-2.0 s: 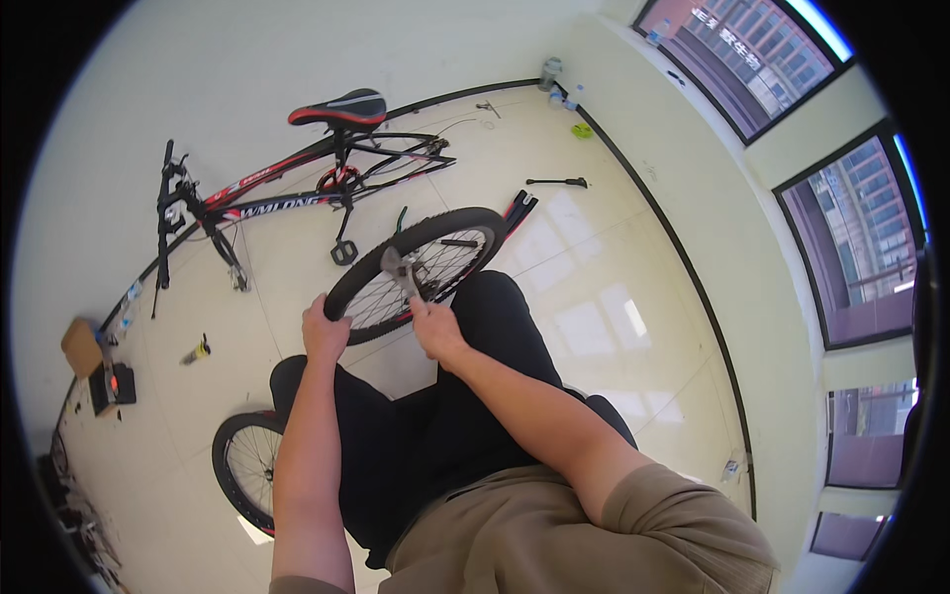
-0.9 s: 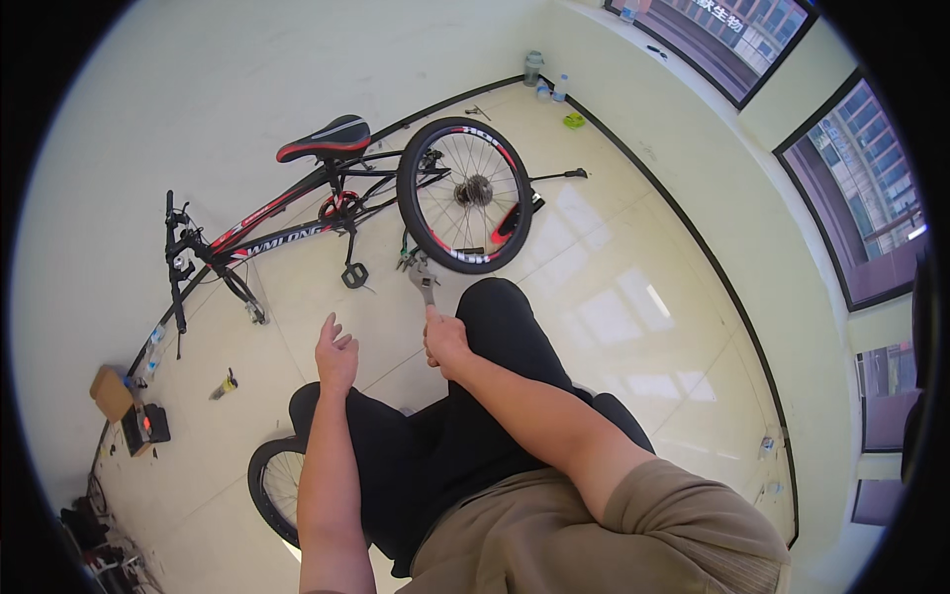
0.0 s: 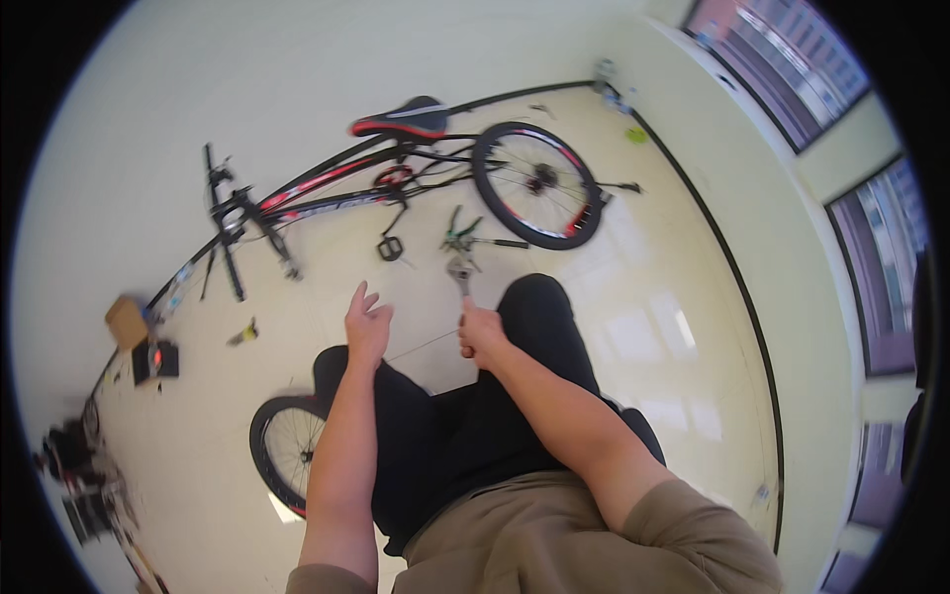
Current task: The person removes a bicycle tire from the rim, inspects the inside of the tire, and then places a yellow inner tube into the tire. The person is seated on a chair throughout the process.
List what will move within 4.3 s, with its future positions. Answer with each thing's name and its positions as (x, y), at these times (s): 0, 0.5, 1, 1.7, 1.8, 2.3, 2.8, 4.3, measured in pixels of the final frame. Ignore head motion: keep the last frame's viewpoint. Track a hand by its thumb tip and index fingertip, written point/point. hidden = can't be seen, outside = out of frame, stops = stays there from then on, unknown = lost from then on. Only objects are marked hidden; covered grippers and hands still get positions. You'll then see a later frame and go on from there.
adjustable wrench: (465, 291) (464, 294) (472, 292) (459, 286) (460, 285) (469, 290) (460, 289) (454, 334)
black and red bicycle frame: (344, 187) (365, 251) (377, 267) (338, 214) stops
left hand: (390, 301)/(361, 283) (263, 338)/(282, 349) (313, 364)/(319, 366) (290, 387)/(296, 389) (295, 387)/(300, 390) (312, 378)/(311, 379) (305, 383)/(294, 386) (364, 424)/(340, 442)
right hand: (463, 297)/(463, 322) (468, 296)/(465, 323) (473, 295)/(471, 321) (456, 285)/(453, 310) (459, 285)/(454, 310) (471, 291)/(467, 315) (463, 291)/(460, 314) (464, 337)/(463, 356)

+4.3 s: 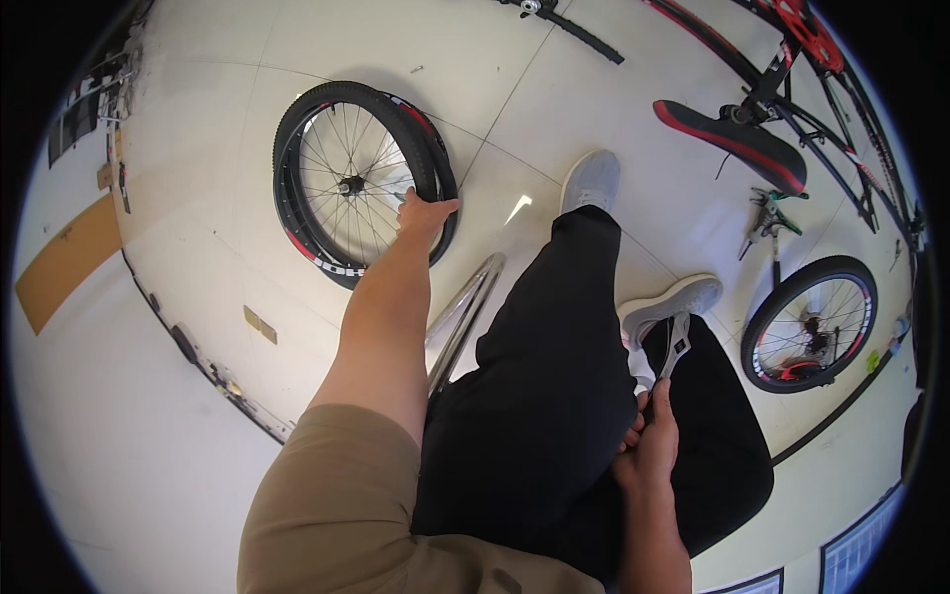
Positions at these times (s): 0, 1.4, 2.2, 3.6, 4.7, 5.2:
adjustable wrench: (669, 364) (659, 342) (698, 371) (716, 371) (687, 361) (736, 381)
black knobby bicycle tire: (356, 178) (345, 194) (67, 487) (675, 409) (679, 418) (689, 428)
black inner tube: hidden (372, 187) hidden (712, 315) (709, 317) (728, 320)
spoked wheel rim with yellow rim tape: (353, 186) (367, 184) hidden (750, 458) (754, 469) (763, 480)
left hand: (455, 206)/(407, 190) (401, 173)/(402, 170) unknown
right hand: (670, 380)/(645, 405) (650, 351)/(625, 376) (700, 364)/(673, 380) (709, 369)/(686, 382) (672, 362)/(655, 375) (710, 381)/(687, 381)

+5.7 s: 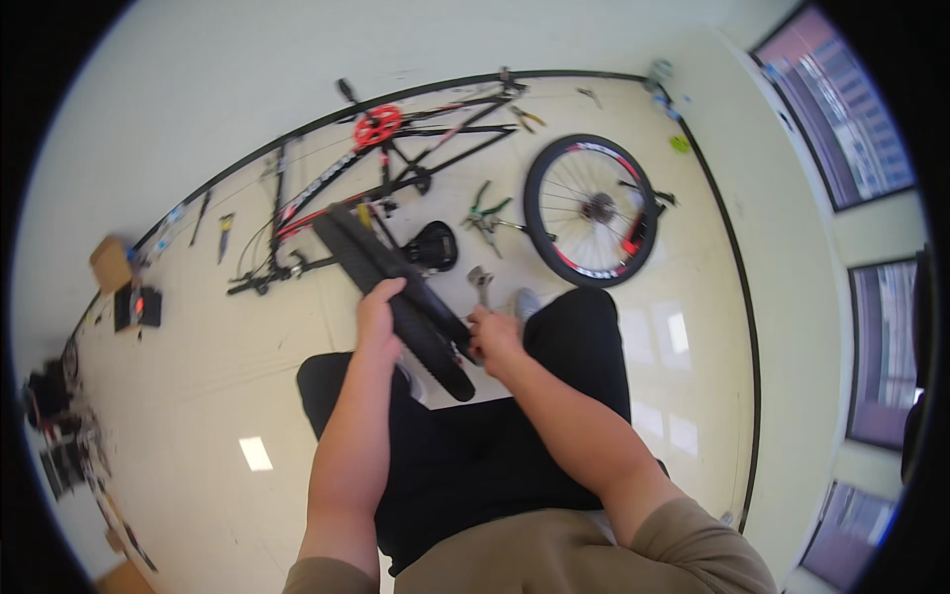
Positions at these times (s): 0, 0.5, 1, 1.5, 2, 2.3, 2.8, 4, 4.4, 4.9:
adjustable wrench: (482, 297) (570, 218) (620, 335) (586, 395) (572, 374) (570, 388) (570, 371) hidden hidden hidden
black inner tube: (411, 287) (416, 288) (414, 292) (404, 297) (410, 293) (400, 296) (401, 306) (427, 290) (422, 302) (411, 303)
spoked wheel rim with yellow rim tape: (416, 278) (419, 279) (418, 278) (411, 285) (417, 287) (406, 291) (409, 288) (426, 296) (424, 284) (442, 278)
left hand: (397, 279)/(407, 274) (399, 279)/(398, 276) (391, 278)/(389, 273) (378, 285)/(382, 280) (386, 287)/(392, 284) (375, 290)/(380, 285) (383, 292)/(385, 289) (424, 276)/(421, 272) (411, 277)/(408, 276) (403, 291)/(400, 289)
right hand: (473, 310)/(467, 317) (566, 233)/(543, 249) (616, 341)/(619, 351) (585, 396)/(584, 407) (571, 389)/(565, 394) (570, 390)/(565, 396) (576, 382)/(571, 384) (446, 264)/(431, 282) (435, 289)/(423, 299) (452, 269)/(461, 271)

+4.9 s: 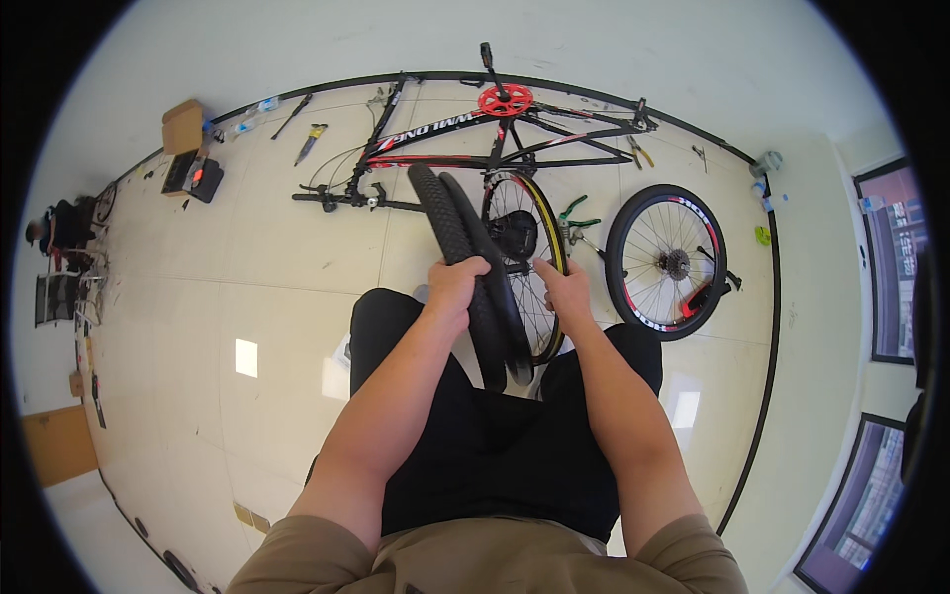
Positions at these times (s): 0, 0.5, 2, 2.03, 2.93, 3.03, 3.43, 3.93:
black knobby bicycle tire: (459, 278) (457, 275) (467, 253) (467, 252) (469, 248) (464, 250) (470, 264) (455, 283)
black inner tube: (490, 278) (489, 275) (507, 258) (508, 258) (508, 252) (504, 253) (509, 264) (510, 285)
spoked wheel rim with yellow rim tape: (522, 267) (547, 248) (598, 210) (600, 209) (578, 154) stops
left hand: (488, 263)/(484, 261) (484, 255)/(481, 254) (505, 248)/(500, 244) (506, 247)/(501, 244) (507, 244)/(503, 240) (506, 245)/(500, 239) (499, 240)/(491, 235) (454, 250)/(450, 250)
right hand: (536, 262)/(543, 268) (571, 255)/(575, 260) (633, 194)/(634, 198) (634, 195)/(635, 199) (593, 171)/(584, 170) (572, 193)/(558, 198) (520, 275)/(516, 270) (536, 289)/(530, 287)

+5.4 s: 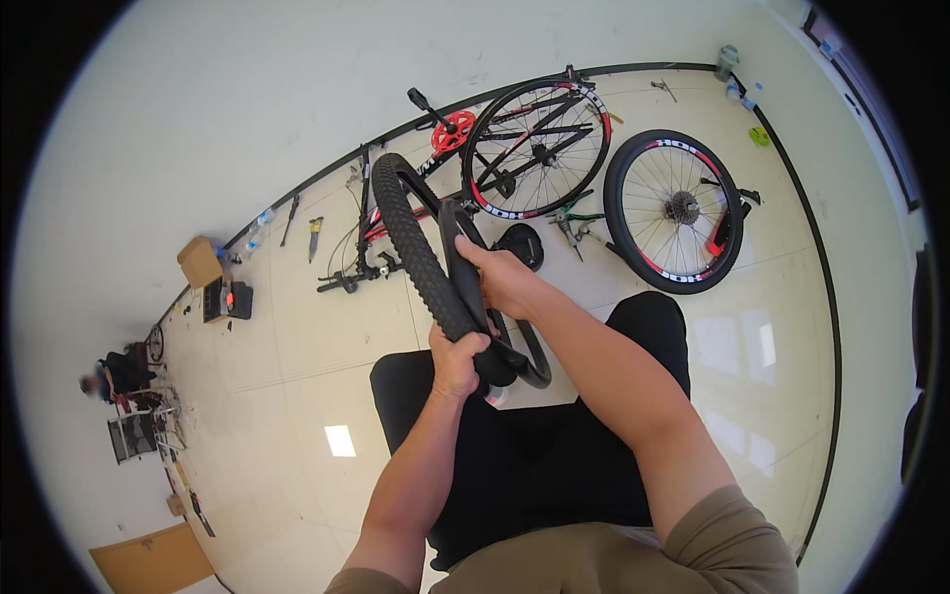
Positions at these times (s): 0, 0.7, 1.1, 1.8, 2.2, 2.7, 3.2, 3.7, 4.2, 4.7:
black knobby bicycle tire: (441, 270) (469, 298) (467, 299) (471, 305) stops
black inner tube: (493, 293) (502, 306) (506, 307) (523, 258) (498, 279) (504, 285) stops
left hand: (481, 340)/(483, 312) (482, 316)/(470, 301) (465, 305)/(454, 290) (469, 306)/(457, 296) (474, 307)/(474, 297) (481, 304)/(473, 295) (485, 301)/(471, 300) (482, 305)/(471, 304) (480, 304)/(473, 301) (484, 301)/(479, 295)
right hand: (460, 242)/(452, 270) (492, 270)/(491, 279) (487, 289)/(479, 288) (508, 224)/(498, 210) (472, 285)/(466, 275) (479, 284)/(472, 287) (481, 289)/(471, 299) (481, 290)/(476, 306) (474, 283)/(467, 310) (475, 283)/(474, 306)

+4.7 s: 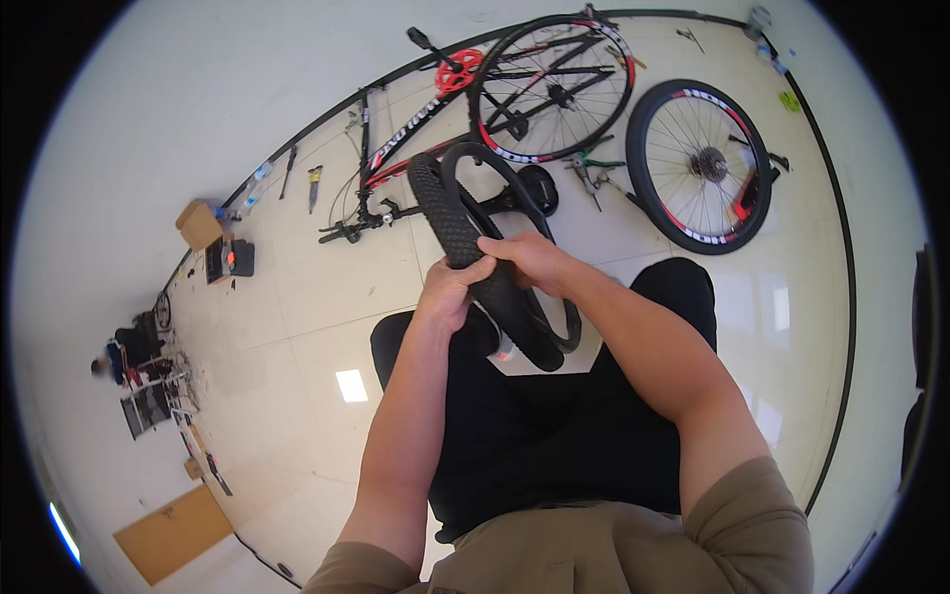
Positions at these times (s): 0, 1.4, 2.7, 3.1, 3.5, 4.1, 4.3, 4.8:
black knobby bicycle tire: (481, 264) (503, 253) (484, 259) (489, 261) (481, 252) (477, 266) (474, 266) (486, 262)
left hand: (493, 258)/(488, 250) (477, 229)/(505, 228) (443, 219)/(464, 223) (452, 214)/(473, 216) (434, 231)/(463, 221) (397, 200)/(449, 207) (399, 199)/(444, 207) (423, 189)/(460, 198)
right hand: (482, 238)/(482, 262) (512, 232)/(502, 236) (461, 258)/(475, 256) (470, 202)/(469, 223) (460, 218)/(461, 222) (454, 249)/(455, 251) (452, 248)/(455, 253) (481, 216)/(478, 244)

